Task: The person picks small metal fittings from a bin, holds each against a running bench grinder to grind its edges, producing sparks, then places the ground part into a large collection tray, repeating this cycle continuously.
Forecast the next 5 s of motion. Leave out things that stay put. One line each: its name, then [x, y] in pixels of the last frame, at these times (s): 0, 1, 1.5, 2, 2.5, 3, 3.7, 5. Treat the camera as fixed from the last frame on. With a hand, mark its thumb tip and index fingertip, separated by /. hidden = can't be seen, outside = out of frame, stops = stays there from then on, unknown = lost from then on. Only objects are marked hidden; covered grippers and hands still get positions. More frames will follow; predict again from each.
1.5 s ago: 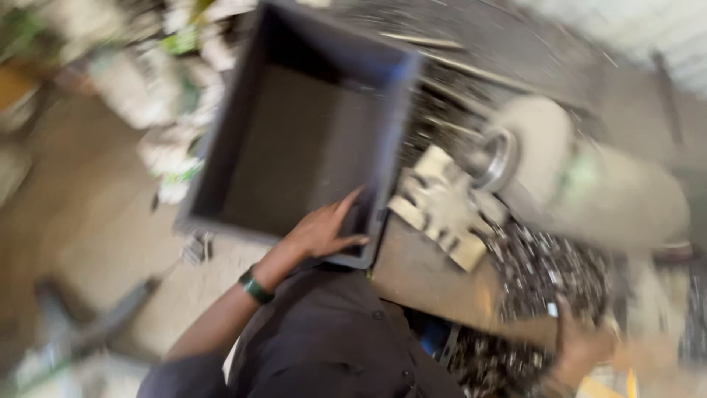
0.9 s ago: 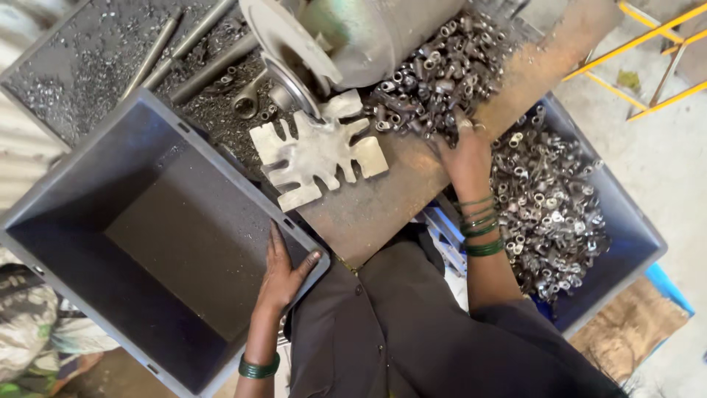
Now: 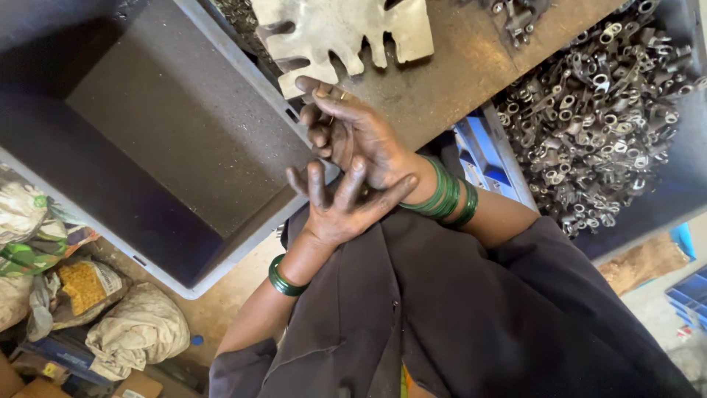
small metal fitting: hidden hidden hidden outside [367, 8] [395, 2] outside outside
left hand: [392, 185]/[412, 171] [372, 180]/[384, 174] [313, 129]/[278, 111] [312, 131]/[275, 106] [318, 132]/[287, 108] [340, 132]/[310, 105] [346, 131]/[317, 103] [336, 133]/[309, 106]
right hand: [320, 97]/[299, 86] [335, 87]/[328, 89] outside outside [341, 33]/outside [384, 19]/outside outside outside

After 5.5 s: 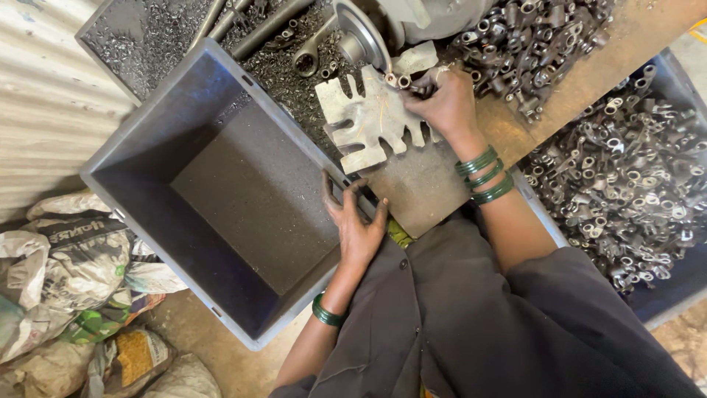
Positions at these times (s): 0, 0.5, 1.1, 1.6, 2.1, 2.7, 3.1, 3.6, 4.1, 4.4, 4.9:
empty blue-grey plastic crate: [226, 193] [226, 193] [226, 193] [226, 193] [226, 193] [226, 193] [226, 193] [226, 193] [226, 193] [226, 193] [222, 208]
small metal fitting: [409, 83] [407, 92] [409, 89] [409, 102] [410, 94] [402, 97] [407, 86] [464, 103] hidden hidden hidden
left hand: [386, 202]/[363, 179] [389, 203]/[366, 179] [390, 205]/[365, 182] [389, 207]/[365, 183] [390, 207]/[365, 183] [388, 207]/[364, 183] [388, 205]/[363, 181] [385, 198]/[362, 176] [342, 221]/[318, 199] [325, 276]/[310, 243] [322, 273]/[313, 249]
right hand: [405, 94]/[416, 86] [401, 104]/[417, 96] [408, 98]/[420, 88] [414, 116]/[423, 112] [408, 106]/[424, 105] [399, 106]/[414, 96] [405, 97]/[421, 89] [465, 119]/[475, 120] [704, 160]/outside [592, 185]/[670, 183] [596, 199]/[634, 201]

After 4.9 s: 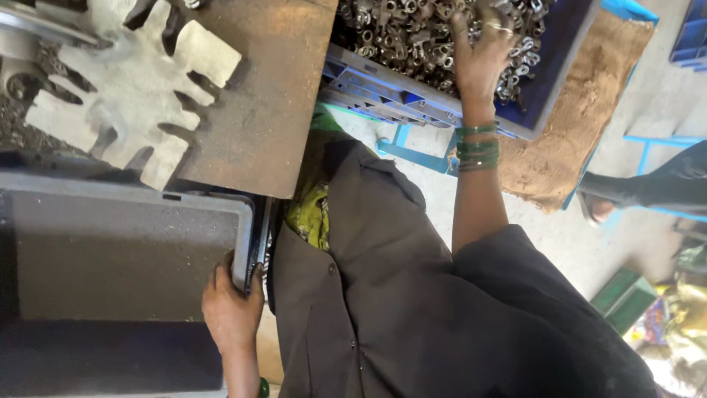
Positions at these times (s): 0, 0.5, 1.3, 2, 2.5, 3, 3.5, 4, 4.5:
empty blue-grey plastic crate: [105, 290] [98, 287] [93, 261] [98, 260] [81, 256] [68, 255] [62, 262] [48, 254] [60, 273]
left hand: [257, 269]/[231, 255] [245, 275]/[222, 265] [245, 275]/[225, 263] [236, 280]/[214, 273] [237, 277]/[213, 267] [237, 269]/[209, 258] [237, 269]/[211, 258] [234, 269]/[209, 258] [249, 265]/[219, 244]

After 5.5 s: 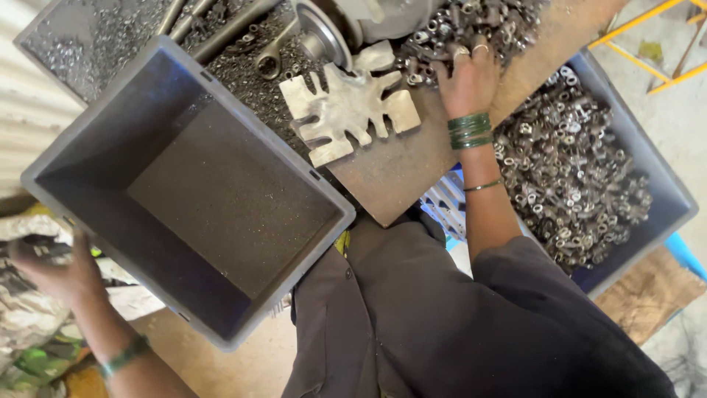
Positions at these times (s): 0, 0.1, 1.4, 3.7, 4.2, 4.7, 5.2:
empty blue-grey plastic crate: [188, 193] [188, 193] [195, 194] hidden hidden [166, 199] [195, 196]
small metal fitting: hidden [456, 59] [381, 68] [506, 111] hidden hidden hidden
small metal fitting: hidden hidden hidden hidden [478, 102] [450, 106] [379, 94]
left hand: [81, 235]/[7, 229] [76, 206]/outside [96, 203]/[43, 202] unknown
right hand: [434, 65]/[454, 44] [435, 67]/[451, 54] [378, 79]/[390, 69] [496, 121]/[510, 109] [451, 116]/[469, 102] [435, 109]/[443, 97] [367, 116]/[388, 89]

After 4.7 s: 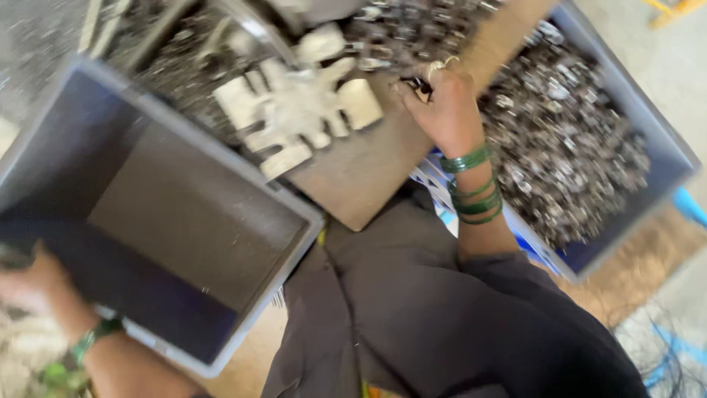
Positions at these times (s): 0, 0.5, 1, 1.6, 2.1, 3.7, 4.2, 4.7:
empty blue-grey plastic crate: [138, 216] [170, 209] [169, 210] [174, 214] [170, 215] [161, 213] [164, 211] hidden
small metal fitting: [415, 85] [339, 79] [337, 62] [335, 54] [353, 60] hidden hidden hidden
small metal fitting: hidden hidden hidden hidden hidden hidden [385, 21] outside
left hand: [42, 238]/[6, 249] [59, 234]/[3, 247] [63, 240]/[5, 249] [71, 242]/[19, 249] [67, 239]/[5, 248] [44, 222]/[48, 233] [47, 225]/[50, 258] unknown
right hand: [399, 91]/[407, 75] [329, 105]/[348, 71] [336, 75]/[347, 64] [338, 63]/[347, 50] [354, 71]/[359, 66] [466, 48]/[483, 33] [374, 49]/[378, 34] outside

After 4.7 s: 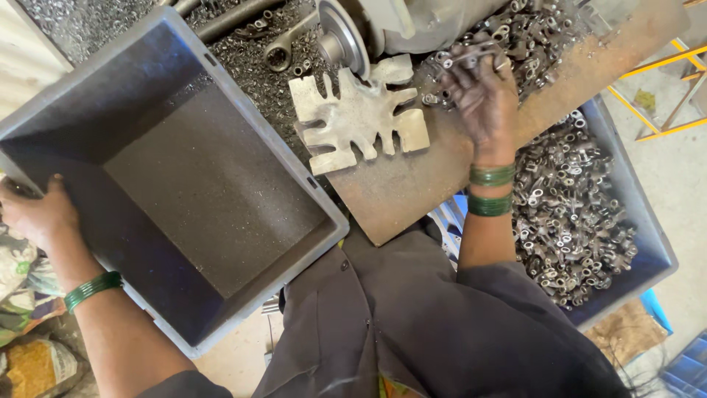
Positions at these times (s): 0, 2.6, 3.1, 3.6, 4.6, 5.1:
empty blue-grey plastic crate: hidden hidden hidden [211, 182] [170, 185] [173, 190]
small metal fitting: [466, 57] [396, 113] [415, 94] [409, 97] [387, 87] [383, 82]
right hand: [481, 58]/[473, 42] [385, 125]/[395, 111] [406, 105]/[420, 102] [402, 107]/[415, 102] [385, 98]/[393, 89] [382, 91]/[393, 83]

